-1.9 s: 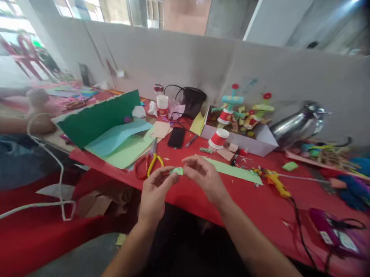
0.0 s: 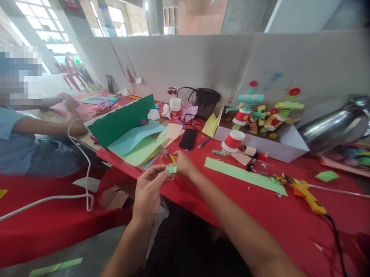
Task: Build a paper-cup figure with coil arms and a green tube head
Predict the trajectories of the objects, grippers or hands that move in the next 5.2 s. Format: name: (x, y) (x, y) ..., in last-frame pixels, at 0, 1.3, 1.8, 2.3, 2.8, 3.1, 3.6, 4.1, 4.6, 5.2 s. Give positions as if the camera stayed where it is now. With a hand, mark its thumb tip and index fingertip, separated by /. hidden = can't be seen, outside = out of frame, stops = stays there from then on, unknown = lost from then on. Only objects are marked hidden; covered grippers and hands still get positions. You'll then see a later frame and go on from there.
green and blue folded paper coil: (172, 170) (201, 176) (201, 176) (201, 177) (200, 177) (201, 175) (218, 172) (251, 160) (253, 161) (253, 161)
scissors with yellow and red handles: (172, 158) (230, 192) (232, 192) (232, 193) (232, 193) (233, 191) (236, 186) (240, 185) stops
left hand: (171, 169)/(167, 167) (201, 175)/(199, 173) (200, 174)/(199, 173) (201, 175)/(199, 174) (200, 176)/(198, 174) (200, 174)/(196, 173) (217, 171)/(214, 169) (256, 162)/(251, 160) (255, 161)/(251, 158) (254, 161)/(250, 157)
right hand: (167, 166)/(172, 156) (236, 202)/(231, 184) (238, 203)/(233, 185) (238, 202)/(234, 185) (237, 203)/(234, 186) (238, 200)/(234, 183) (245, 198)/(239, 183) (253, 161)/(251, 162) (258, 161)/(254, 160) (256, 164)/(253, 158)

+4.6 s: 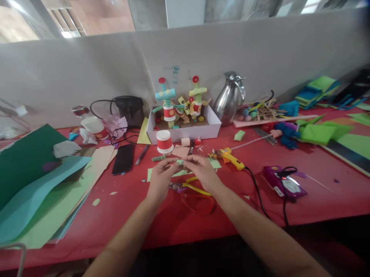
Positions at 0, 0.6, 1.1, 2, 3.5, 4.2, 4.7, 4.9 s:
green and blue folded paper coil: (180, 162) (180, 162) (179, 161) (177, 162) (175, 157) stops
yellow hot glue gun: (227, 155) (227, 155) (227, 155) (227, 155) (226, 153) (222, 149) (233, 155) (219, 161)
left hand: (180, 162)/(179, 160) (179, 162)/(177, 158) (180, 164)/(180, 157) (178, 164)/(177, 158) (174, 161)/(173, 158) (173, 160)/(172, 158) (176, 161)/(175, 159) (176, 162)/(177, 158)
right hand: (182, 162)/(181, 161) (183, 164)/(180, 159) (180, 164)/(181, 160) (181, 166)/(179, 164) (221, 161)/(228, 159) (213, 155)/(216, 157) (221, 161)/(222, 158) (209, 169)/(208, 171)

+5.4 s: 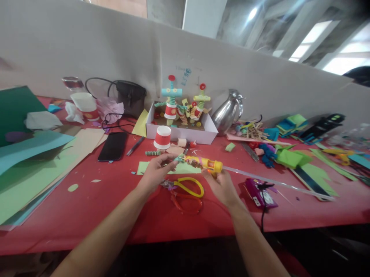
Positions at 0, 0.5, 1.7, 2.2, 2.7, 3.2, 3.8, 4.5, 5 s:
yellow hot glue gun: (208, 165) (209, 165) (213, 164) (210, 164) (207, 165) (207, 166) (220, 160) stops
right hand: (202, 171)/(208, 182) (202, 170)/(212, 183) (205, 170)/(214, 183) (201, 170)/(210, 183) (200, 170)/(202, 179) (199, 172)/(207, 183) (220, 159)/(222, 161) (187, 167)/(177, 159) (183, 170)/(179, 164)

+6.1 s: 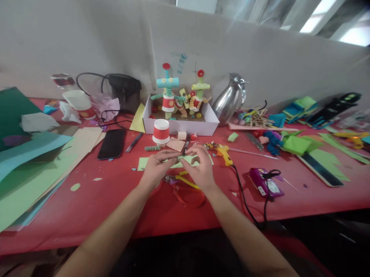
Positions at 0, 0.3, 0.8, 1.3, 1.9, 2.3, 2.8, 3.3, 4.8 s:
left hand: (179, 159)/(182, 154) (182, 160)/(182, 155) (178, 159)/(177, 153) (181, 160)/(174, 152) (180, 161)/(181, 153) (179, 161)/(178, 154) (179, 162)/(176, 156) (179, 163)/(176, 156) (180, 160)/(182, 155)
right hand: (183, 159)/(186, 155) (182, 159)/(188, 151) (177, 163)/(180, 155) (181, 161)/(184, 156) (181, 164)/(184, 156) (179, 164)/(183, 157) (180, 164)/(181, 158) (181, 165)/(181, 159) (185, 158)/(181, 158)

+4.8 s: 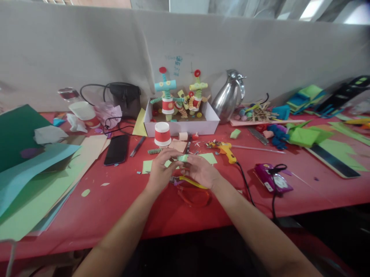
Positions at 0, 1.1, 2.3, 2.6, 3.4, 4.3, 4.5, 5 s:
green and blue folded paper coil: (183, 158) (180, 155) (182, 155) (178, 154) (120, 152) (136, 172) stops
scissors with yellow and red handles: (180, 182) (180, 182) (180, 182) (180, 182) (178, 182) (192, 185) stops
left hand: (182, 161)/(183, 156) (179, 159)/(178, 151) (181, 158)/(180, 154) (177, 155)/(175, 152) (117, 153)/(114, 152) (135, 173)/(135, 168) (134, 173)/(134, 168) (132, 172)/(133, 168)
right hand: (186, 159)/(183, 158) (193, 159)/(181, 159) (186, 157)/(186, 155) (191, 153)/(191, 154) (199, 189)/(187, 180) (208, 189)/(198, 182) (203, 187)/(198, 186) (199, 186)/(197, 190)

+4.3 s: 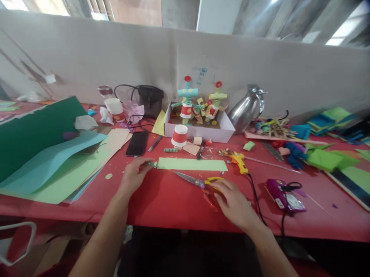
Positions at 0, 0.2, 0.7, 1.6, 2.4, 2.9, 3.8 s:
green and blue folded paper coil: (154, 164) (153, 163) (152, 163) (150, 169) (164, 189) (167, 185) (161, 183)
left hand: (153, 165)/(153, 160) (152, 164)/(152, 160) (150, 163)/(151, 160) (121, 170)/(123, 165) (156, 192)/(160, 185) (152, 194)/(154, 185) (159, 186)/(164, 181)
right hand: (218, 192)/(209, 184) (214, 188)/(209, 187) (211, 186)/(208, 190) (212, 198)/(211, 186) (170, 197)/(167, 181) (174, 192)/(168, 179) (196, 191)/(191, 188)

